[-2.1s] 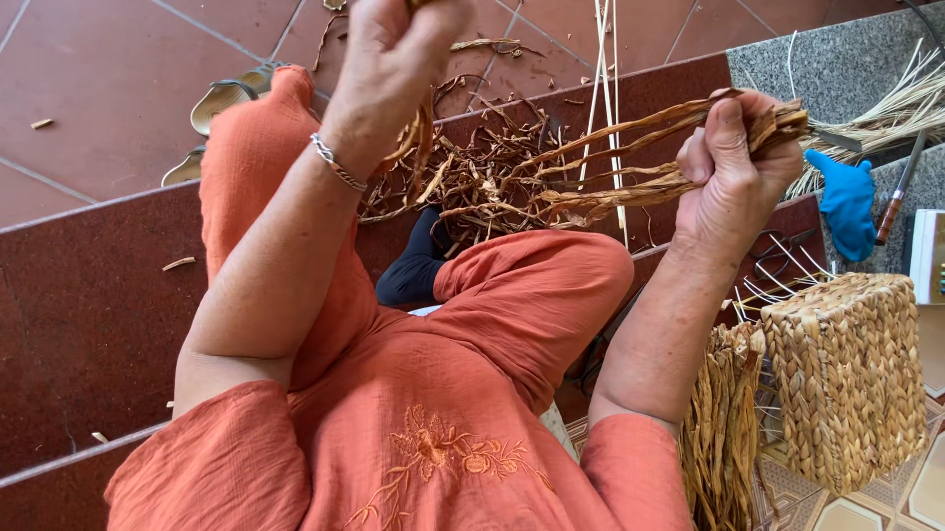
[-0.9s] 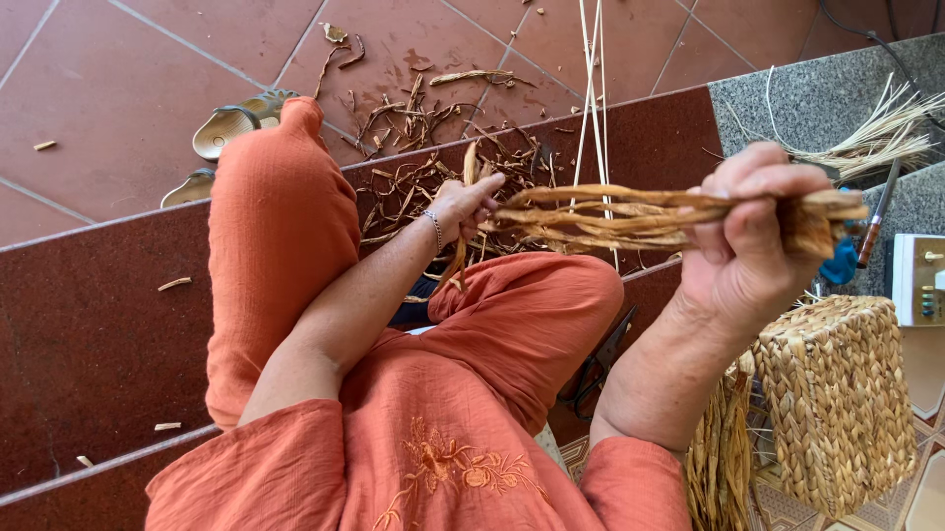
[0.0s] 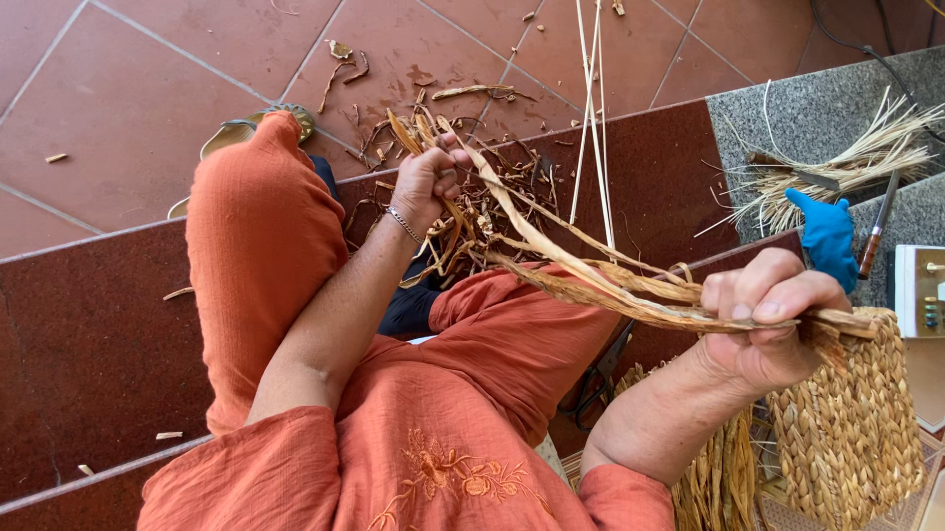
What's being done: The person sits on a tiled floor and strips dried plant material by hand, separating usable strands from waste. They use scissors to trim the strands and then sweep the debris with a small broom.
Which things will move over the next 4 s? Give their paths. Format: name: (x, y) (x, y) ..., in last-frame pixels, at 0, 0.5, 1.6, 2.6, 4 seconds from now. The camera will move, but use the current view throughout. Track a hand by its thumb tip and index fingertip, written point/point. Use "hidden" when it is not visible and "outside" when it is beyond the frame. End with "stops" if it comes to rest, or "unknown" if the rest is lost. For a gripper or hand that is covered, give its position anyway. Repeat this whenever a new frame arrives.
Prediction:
bundle of long dried tan stalks: (664, 299) (660, 278) (727, 268) (793, 284) (566, 222)
small bunch of dried tan stalks: (431, 170) (492, 244) (446, 218) (375, 204) (495, 194)
left hand: (447, 160)/(451, 138) (498, 271)/(515, 229) (464, 244)/(462, 235) (384, 214)/(386, 200) (519, 193)/(524, 187)
right hand: (776, 332)/(769, 311) (724, 269)/(730, 254) (894, 262)/(868, 270) outside (537, 207)/(540, 201)

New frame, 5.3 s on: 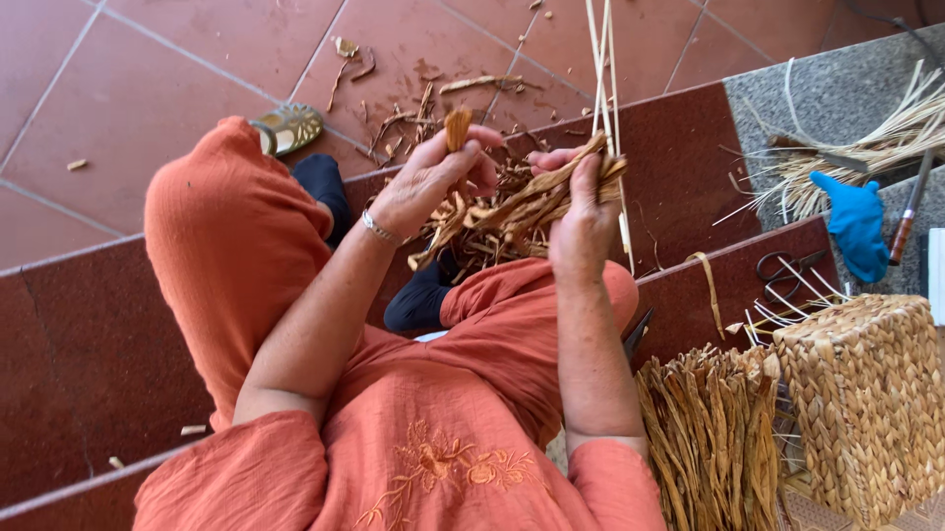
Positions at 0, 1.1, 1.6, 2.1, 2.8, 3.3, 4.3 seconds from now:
bundle of long dried tan stalks: (554, 187) (625, 84) (531, 56) (468, 78) (491, 26) (498, 70) (467, 53)
left hand: (476, 143)/(499, 139) (600, 170)/(613, 74) outside/(616, 4) unknown
right hand: (593, 159)/(564, 158) (665, 19)/(623, 41) (590, 108)/outside (514, 187)/(508, 171) (561, 142)/(552, 129) (562, 158)/(567, 94) (581, 134)/(578, 132)

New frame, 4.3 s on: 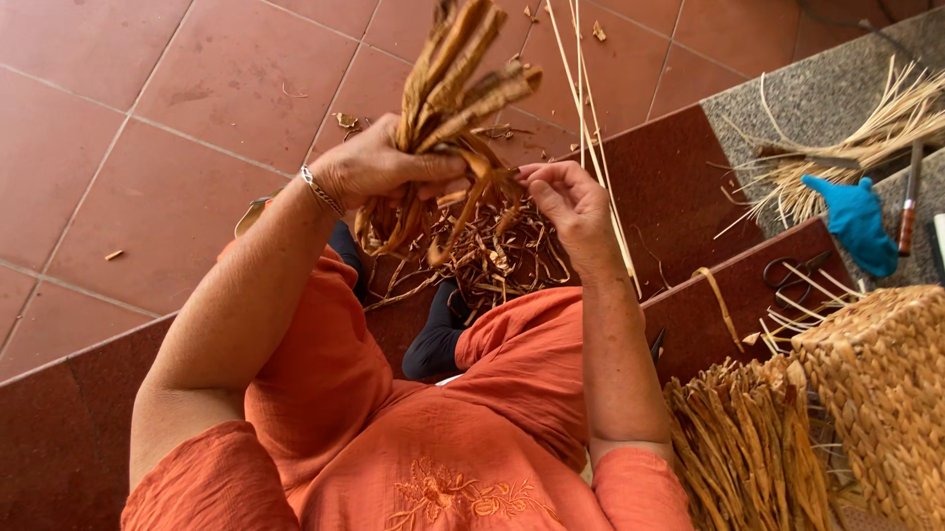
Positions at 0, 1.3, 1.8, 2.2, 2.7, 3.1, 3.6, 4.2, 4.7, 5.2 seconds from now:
bundle of long dried tan stalks: (428, 133) (396, 73) (413, 76) (425, 83) (425, 81) (441, 96) (453, 111) (455, 107) (438, 99) (448, 104)
large black scissors: (656, 351) (651, 404) (621, 334) (546, 271) (559, 290) (554, 270) (571, 250) (581, 257) (588, 285) (554, 246)
left hand: (455, 168)/(453, 175) (428, 55)/(424, 73) (441, 84)/(441, 95) (451, 108)/(443, 121) (452, 99)/(455, 104) (464, 133)/(466, 141) (469, 158)/(471, 155) (470, 152)/(462, 157) (461, 128)/(454, 139) (470, 139)/(472, 142)
right hand: (536, 183)/(534, 181) (639, 414)/(658, 413) (653, 361)/(579, 333) (579, 311)/(486, 271) (578, 337)/(500, 282) (577, 312)/(492, 267) (577, 297)/(510, 246) (562, 288)/(519, 264) (558, 312)/(545, 272) (506, 284)/(538, 237)

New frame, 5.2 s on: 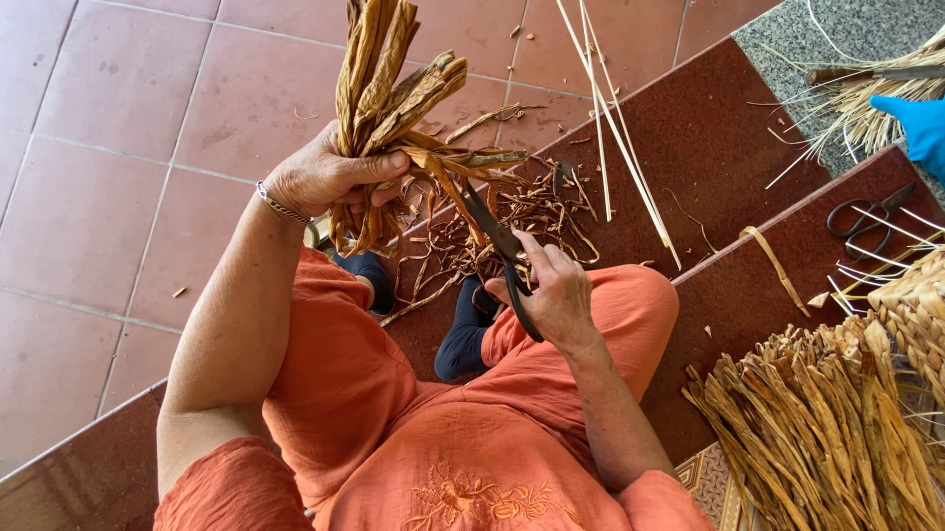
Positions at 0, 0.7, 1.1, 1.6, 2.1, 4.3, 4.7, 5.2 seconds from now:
bundle of long dried tan stalks: (375, 130) (375, 116) (382, 118) (409, 122) (344, 149) hidden outside hidden
large black scissors: (505, 251) (516, 306) (466, 248) (529, 317) (704, 358) (704, 290) stops
left hand: (403, 159)/(411, 159) (392, 118)/(398, 122) (405, 123)/(408, 133) (426, 148)/(417, 130) (383, 75)/(372, 93) (499, 223)/(529, 145) (469, 220)/(486, 141) (475, 223)/(485, 180)
right hand: (485, 285)/(517, 232) (509, 326)/(516, 297) (452, 279)/(485, 241) (518, 336)/(531, 317) (681, 370)/(710, 366) outside (849, 432)/(873, 426) (833, 433)/(917, 400)

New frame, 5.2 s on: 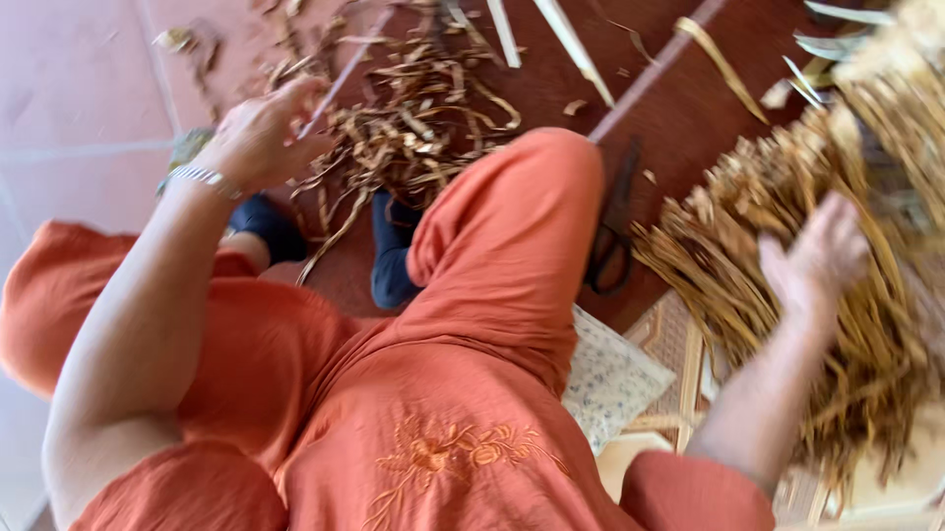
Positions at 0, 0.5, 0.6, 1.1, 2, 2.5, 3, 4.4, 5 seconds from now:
few thin dried brown strands: hidden hidden (307, 242) (356, 134) (375, 123) (322, 79) (389, 81) (362, 89) (336, 117)
left hand: (326, 145)/(316, 86) (350, 206)/(340, 199) (354, 209)/(341, 194) (347, 143)/(352, 147) (313, 235)/(317, 236) (272, 177)/(274, 173) (348, 91)/(349, 79) (361, 128)/(363, 114) (303, 123)/(312, 117)
right hand: (762, 243)/(842, 187) (456, 110)/(450, 80) (398, 96)/(391, 74) (371, 118)/(375, 148) (438, 9)/(435, 14) outside (391, 35)/(379, 27) (363, 87)/(368, 90) (390, 45)/(395, 40)

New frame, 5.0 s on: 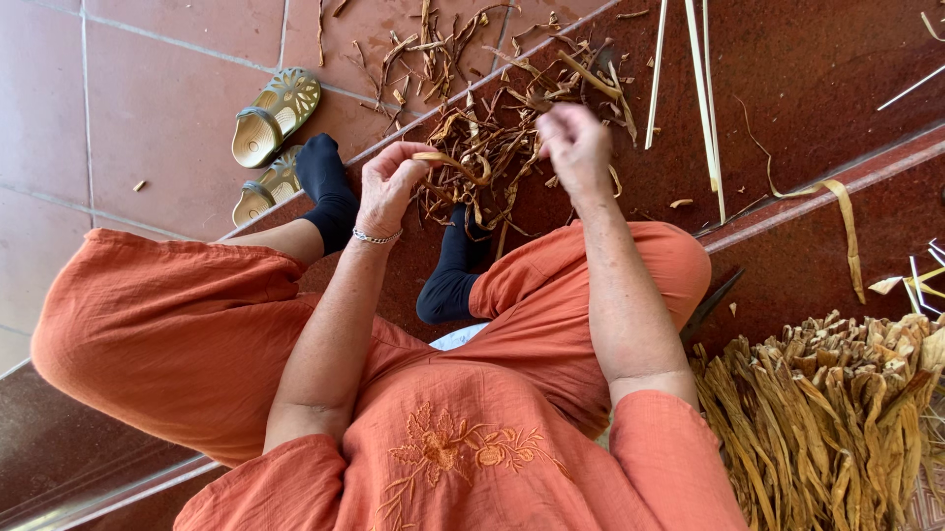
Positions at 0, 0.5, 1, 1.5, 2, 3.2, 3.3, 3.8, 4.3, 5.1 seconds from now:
few thin dried brown strands: (458, 165) (472, 166) (530, 147) (603, 145) (758, 169) (563, 109) (576, 100) (601, 105) (611, 100) (649, 109)
left hand: (425, 161)/(435, 156) (446, 173)/(454, 157) (475, 262)/(487, 258) (440, 223)/(442, 221) (486, 179)/(507, 157) (501, 165)/(502, 144) (495, 167)/(500, 152) (462, 216)/(465, 213) (437, 209)/(435, 212) (387, 161)/(387, 164)
right hand: (538, 120)/(543, 112) (513, 142)/(516, 158) (543, 111)/(539, 100) (737, 82)/(721, 71) (899, 147)/(933, 127) (555, 108)/(560, 110) (574, 99)/(577, 98) (623, 77)/(614, 74) (629, 70)/(626, 73) (668, 51)/(660, 60)

